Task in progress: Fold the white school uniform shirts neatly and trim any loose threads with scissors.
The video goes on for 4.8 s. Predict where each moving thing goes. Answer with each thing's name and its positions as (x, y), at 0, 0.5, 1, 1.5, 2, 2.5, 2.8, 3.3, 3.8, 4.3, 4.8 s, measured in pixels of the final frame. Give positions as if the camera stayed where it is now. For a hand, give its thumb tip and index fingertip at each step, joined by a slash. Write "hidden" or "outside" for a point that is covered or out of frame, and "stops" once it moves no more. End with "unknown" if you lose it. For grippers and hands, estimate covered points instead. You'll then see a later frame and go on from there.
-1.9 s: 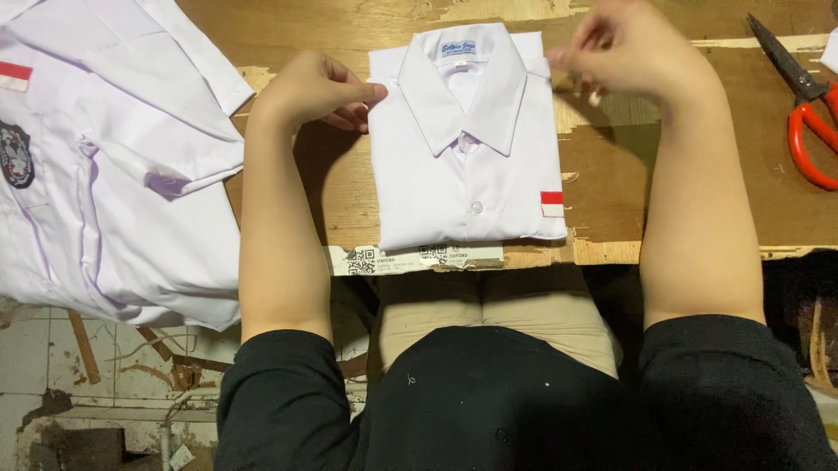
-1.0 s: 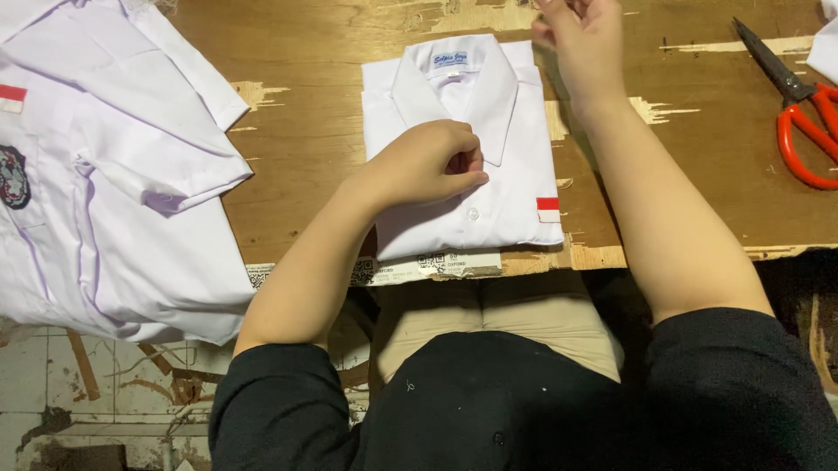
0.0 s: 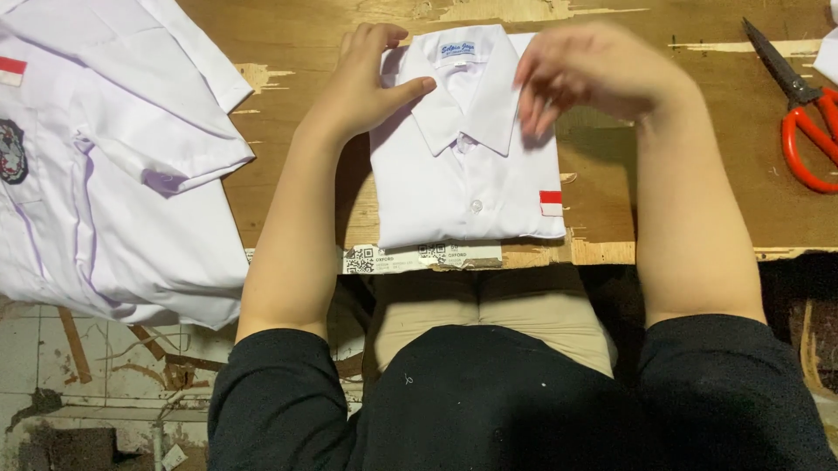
left hand: (429, 86)/(408, 41) (413, 73)/(391, 54) (383, 87)/(373, 88) (369, 73)/(371, 80) (395, 68)/(395, 71) (396, 62)/(398, 83) (394, 66)/(400, 68) (401, 68)/(409, 42) (385, 62)/(390, 50) (373, 75)/(371, 83) (379, 60)/(366, 82)
right hand: (535, 65)/(525, 94) (511, 103)/(509, 136) (491, 113)/(477, 142) (537, 56)/(541, 69) (532, 60)/(536, 61) (524, 59)/(520, 63) (528, 54)/(523, 59) (523, 64)/(507, 41) (522, 58)/(513, 49) (536, 66)/(536, 62) (532, 52)/(545, 68)

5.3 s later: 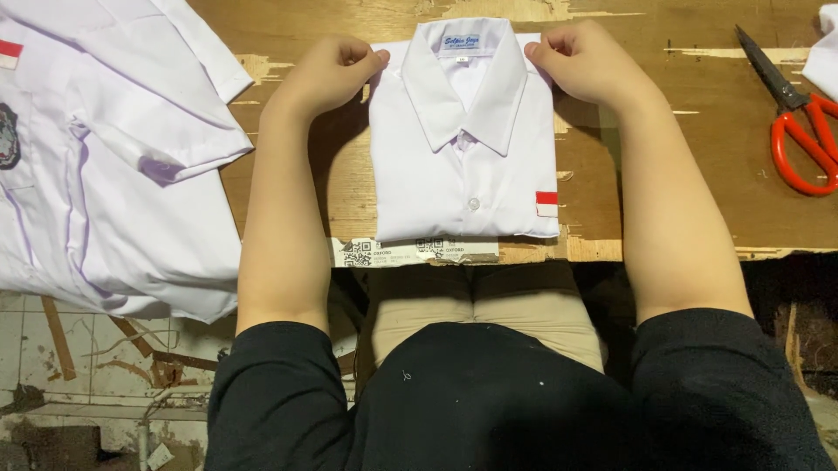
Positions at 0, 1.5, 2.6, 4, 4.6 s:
folded white uniform shirt: (462, 136) (455, 129) (466, 98) (466, 105) (466, 105)
left hand: (387, 54)/(364, 94) (389, 48)/(360, 78) (393, 95)/(370, 127) (392, 178)/(382, 155) (454, 141)/(424, 92)
right hand: (529, 47)/(562, 75) (526, 30)/(558, 66) (534, 79)/(562, 121) (569, 167)/(580, 134) (486, 158)/(497, 112)

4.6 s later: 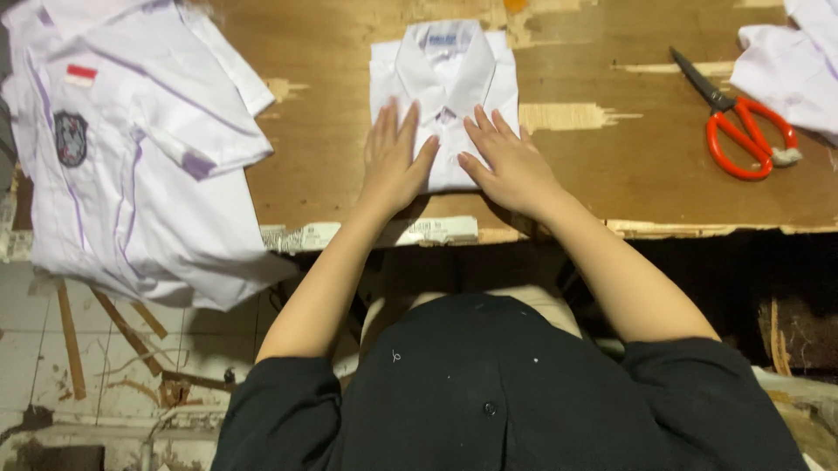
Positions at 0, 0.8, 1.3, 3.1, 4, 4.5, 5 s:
folded white uniform shirt: (444, 111) (441, 104) outside outside outside outside outside
left hand: (437, 141)/(413, 106) (385, 76)/(381, 86) outside outside outside outside outside
right hand: (464, 154)/(473, 120) (498, 103)/(502, 101) outside unknown

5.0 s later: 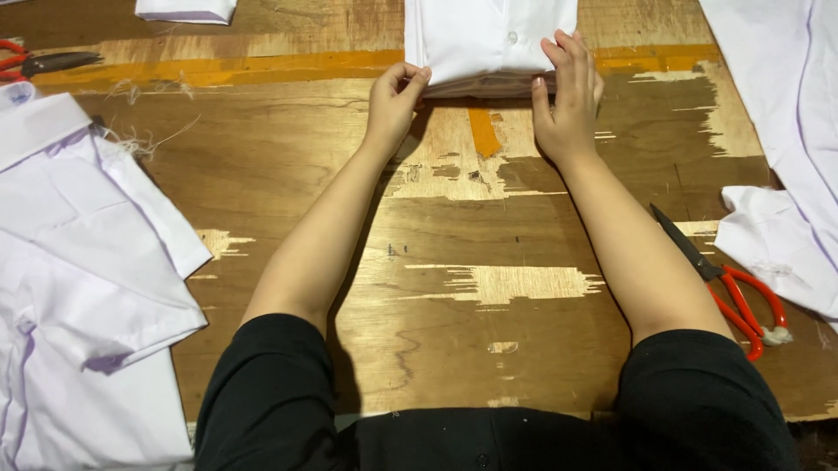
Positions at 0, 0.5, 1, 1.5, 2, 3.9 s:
folded white uniform shirt: (491, 29) (348, 61) (348, 61) (348, 61) (348, 61) hidden
white uniform shirt with crest patch: (72, 288) (72, 288) (72, 288) (165, 270) (124, 264) (436, 312)
left hand: (427, 71)/(426, 85) (400, 203)/(397, 187) (77, 310)/(58, 296) outside outside outside
right hand: (539, 79)/(542, 43) (452, 110)/(473, 49) (144, 306)/(108, 251) (41, 244)/(71, 197) (23, 200)/(8, 201) (373, 264)/(345, 214)

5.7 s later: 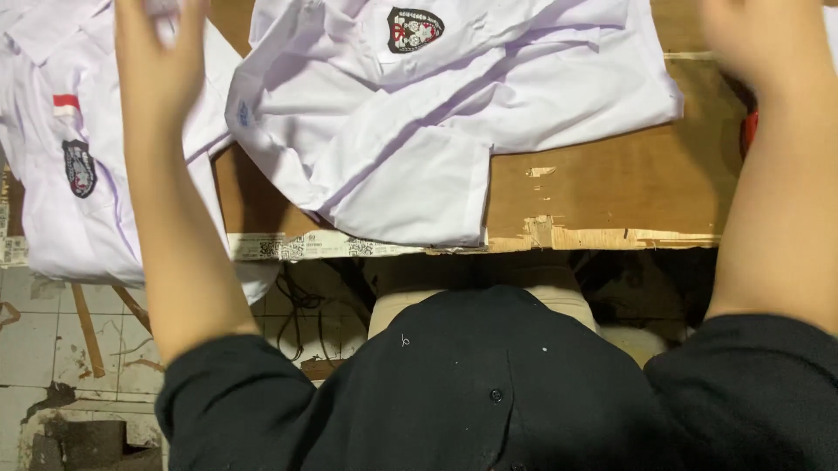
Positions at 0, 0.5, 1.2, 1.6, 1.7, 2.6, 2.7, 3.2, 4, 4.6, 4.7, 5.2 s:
white uniform shirt with crest patch: (439, 92) (435, 116) (436, 167) (442, 176) (443, 178) (462, 190) (460, 192) (468, 196) (466, 190) (476, 180) stops
left hand: (206, 66)/(185, 53) (438, 268)/(444, 240) (215, 295)/(208, 321) (254, 263)/(239, 251) (262, 258)/(245, 247) (291, 285)/(299, 276) (282, 285)/(290, 276) (275, 279)/(286, 277) (271, 188)/(269, 195) (310, 200)/(273, 157) (223, 243)/(216, 237) (276, 266)/(297, 270)

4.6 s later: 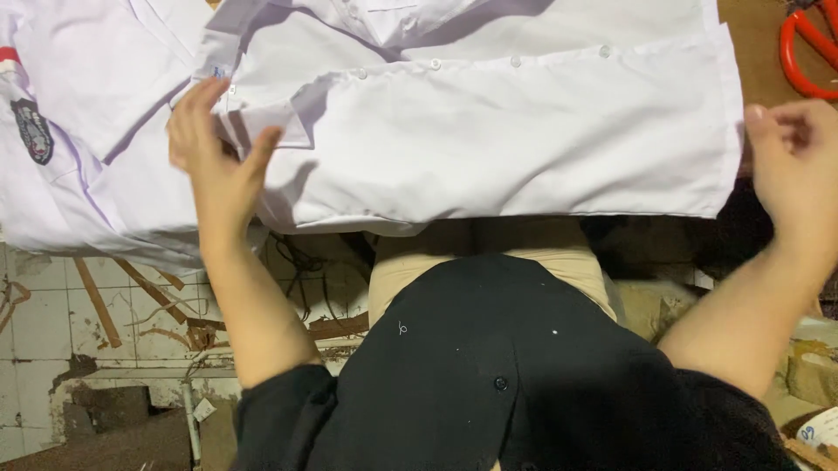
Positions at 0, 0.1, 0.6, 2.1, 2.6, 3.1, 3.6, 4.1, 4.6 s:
white uniform shirt with crest patch: (471, 102) (466, 100) (472, 104) (475, 111) (481, 100) (472, 92) (468, 85) stops
red-handled scissors: (807, 26) (807, 26) (807, 26) (807, 26) (807, 26) (807, 26) (807, 26) outside outside
left hand: (277, 130)/(231, 81) (187, 187)/(180, 181) (255, 212)/(279, 216) (277, 214)/(288, 217) (254, 192)/(246, 180) (295, 183)/(254, 146) (472, 178)/(456, 120) (443, 183)/(446, 157) (651, 61)/(655, 34)
right hand: (758, 110)/(768, 119) (788, 158)/(774, 193) (718, 192)/(703, 204) (649, 143)/(681, 101) (609, 163)/(607, 120) (714, 113)/(759, 79) (697, 16)/outside (781, 27)/outside (801, 39)/(829, 47)

